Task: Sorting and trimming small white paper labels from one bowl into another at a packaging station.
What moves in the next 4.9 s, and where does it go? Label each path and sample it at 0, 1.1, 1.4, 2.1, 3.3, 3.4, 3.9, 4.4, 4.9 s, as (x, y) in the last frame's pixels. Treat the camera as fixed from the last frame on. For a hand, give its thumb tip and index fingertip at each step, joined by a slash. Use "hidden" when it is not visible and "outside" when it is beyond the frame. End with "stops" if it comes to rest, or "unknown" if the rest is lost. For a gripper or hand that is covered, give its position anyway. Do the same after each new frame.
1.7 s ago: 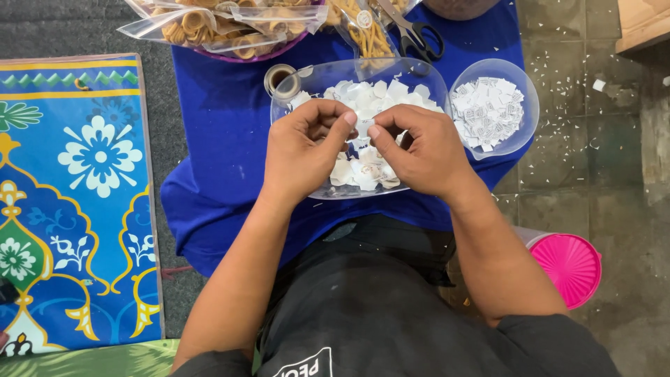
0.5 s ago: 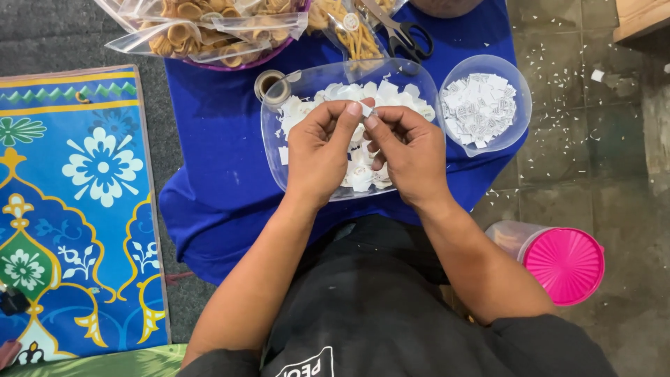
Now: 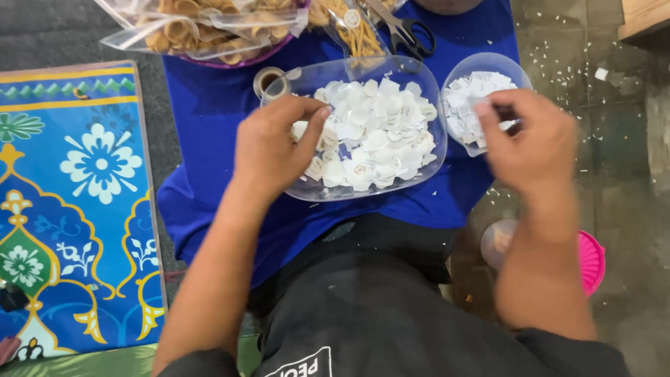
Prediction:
small white paper label: hidden (327, 115) (343, 121) (353, 121) (346, 131) (404, 111) hidden hidden hidden
left hand: (325, 112)/(324, 114) (322, 119)/(322, 109) (334, 127)/(340, 120) (338, 122)/(342, 115) (322, 134)/(333, 139) (308, 124)/(320, 117) (339, 174)/(339, 151) (316, 148)/(328, 134) (328, 149)/(338, 133)
right hand: (479, 103)/(487, 104) (340, 123)/(339, 117) (347, 129)/(348, 122) (360, 123)/(360, 112) (358, 130)/(353, 125) (409, 109)/(402, 101) (440, 134)/(432, 128) (385, 144)/(375, 122) (339, 143)/(335, 134)

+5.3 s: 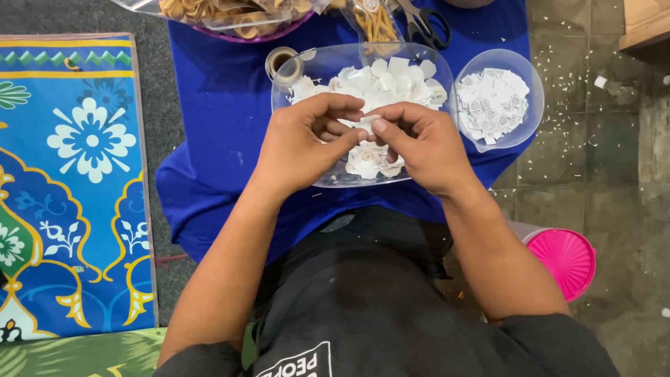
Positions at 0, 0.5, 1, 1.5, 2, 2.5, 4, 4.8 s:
small white paper label: (367, 125) (381, 124) hidden hidden hidden hidden hidden hidden
left hand: (355, 135)/(361, 106) (357, 131)/(357, 106) (303, 96)/(296, 82) (302, 95)/(296, 85) (254, 88)/(249, 93) (256, 104)/(252, 110) (362, 118)/(367, 110) (269, 98)/(265, 90)
right hand: (376, 125)/(371, 119) (383, 127)/(382, 116) (338, 150)/(322, 135) (344, 131)/(329, 110) (334, 137)/(320, 121) (331, 121)/(305, 102) (385, 113)/(383, 95) (308, 123)/(306, 83)

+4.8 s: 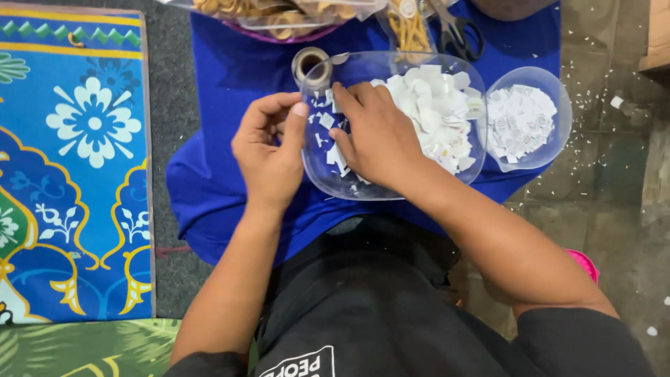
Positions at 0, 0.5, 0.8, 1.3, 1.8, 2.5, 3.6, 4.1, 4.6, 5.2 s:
small white paper label: hidden hidden hidden hidden hidden (397, 139) (406, 138) (536, 113) hidden hidden
left hand: (299, 105)/(295, 96) (298, 98)/(295, 91) (298, 97)/(293, 89) (298, 101)/(295, 93) (300, 103)/(295, 96) (393, 150)/(384, 132) (398, 149)/(392, 128) (373, 121)/(378, 110) (379, 171)/(397, 151) (359, 151)/(366, 125)
right hand: (334, 132)/(335, 89) (326, 127)/(325, 119) (328, 132)/(325, 120) (319, 198)/(320, 177) (347, 202)/(348, 201) (399, 141)/(396, 125) (412, 140)/(410, 130) (536, 122)/(541, 96) (441, 158)/(433, 145) (393, 155)/(387, 142)

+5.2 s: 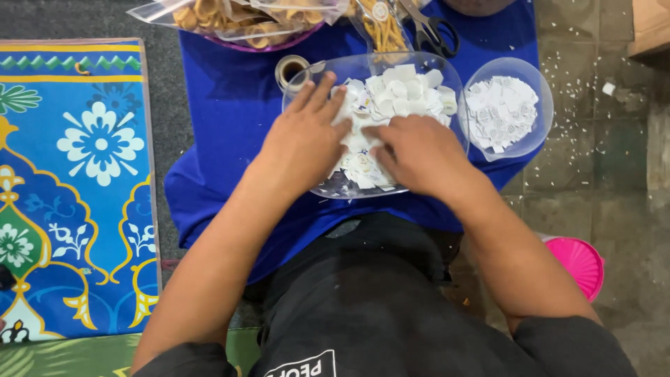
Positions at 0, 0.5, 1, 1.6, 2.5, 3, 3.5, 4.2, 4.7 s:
small white printed label: hidden hidden hidden (369, 112) (378, 119) (387, 119) (509, 112) hidden hidden
left hand: (344, 150)/(349, 124) (340, 160)/(341, 144) (336, 164)/(333, 145) (370, 128)/(367, 107) (369, 122)/(365, 109) (370, 122)/(364, 106) (357, 120)/(359, 98) (351, 148)/(354, 136) (326, 130)/(333, 120)
right hand: (376, 150)/(370, 139) (362, 134)/(346, 125) (355, 141)/(353, 135) (377, 111)/(376, 115) (387, 113)/(383, 126) (397, 114)/(391, 125) (518, 110)/(513, 114) (396, 151)/(390, 149) (367, 153)/(363, 145)

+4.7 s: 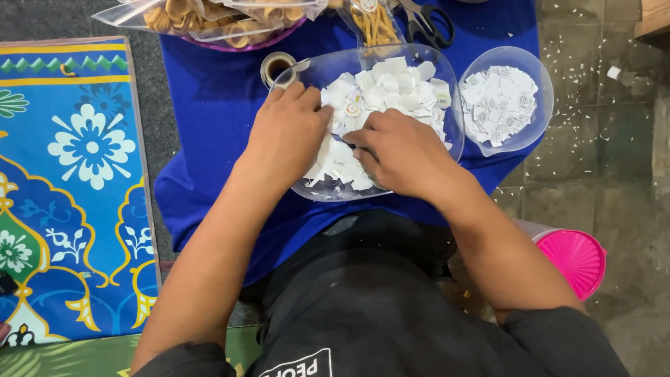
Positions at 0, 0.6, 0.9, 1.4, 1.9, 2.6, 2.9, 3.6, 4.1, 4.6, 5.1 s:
white paper label piece: hidden hidden hidden hidden hidden (376, 129) (375, 134) (368, 125) (361, 123) (376, 122) (375, 127)
left hand: (317, 129)/(323, 118) (309, 134)/(326, 116) (340, 160)/(342, 167) (364, 170)/(357, 152) (349, 172)/(353, 156) (371, 142)/(375, 124) (368, 126)/(368, 128) (353, 105)/(361, 119) (357, 109)/(353, 121) (373, 123)/(371, 131) (361, 128)/(362, 123)
right hand: (358, 153)/(355, 144) (361, 134)/(354, 119) (394, 159)/(382, 159) (390, 157)/(374, 135) (386, 154)/(382, 138) (389, 126)/(386, 130) (389, 131)/(390, 124) (388, 116)/(387, 124) (505, 109)/(507, 109) (386, 132)/(390, 116) (384, 119)/(388, 106)

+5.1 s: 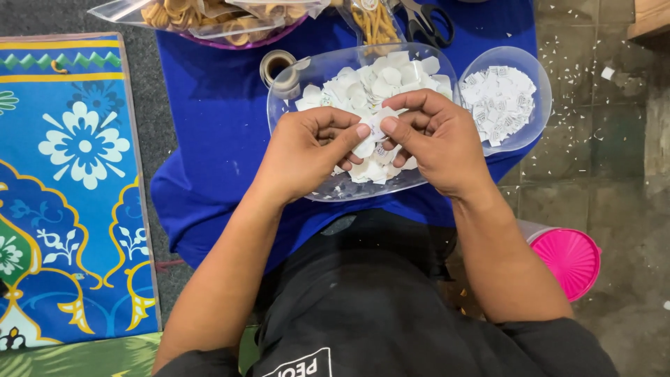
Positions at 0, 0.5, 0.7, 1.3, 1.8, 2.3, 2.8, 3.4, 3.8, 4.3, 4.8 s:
left hand: (362, 128)/(363, 123) (359, 137)/(356, 121) (363, 139)/(355, 121) (364, 151)/(366, 120) (360, 140)/(370, 109) (363, 134)/(365, 103) (344, 127)/(351, 110) (352, 158)/(339, 146) (338, 158)/(339, 152) (342, 137)/(338, 139) (330, 158)/(332, 153)
right hand: (385, 120)/(388, 107) (394, 125)/(397, 104) (382, 132)/(379, 110) (385, 134)/(384, 130) (384, 136)/(387, 129) (385, 129)/(388, 128) (450, 107)/(454, 106) (402, 159)/(401, 155) (388, 152)/(388, 141) (385, 153)/(386, 147) (394, 140)/(390, 132)

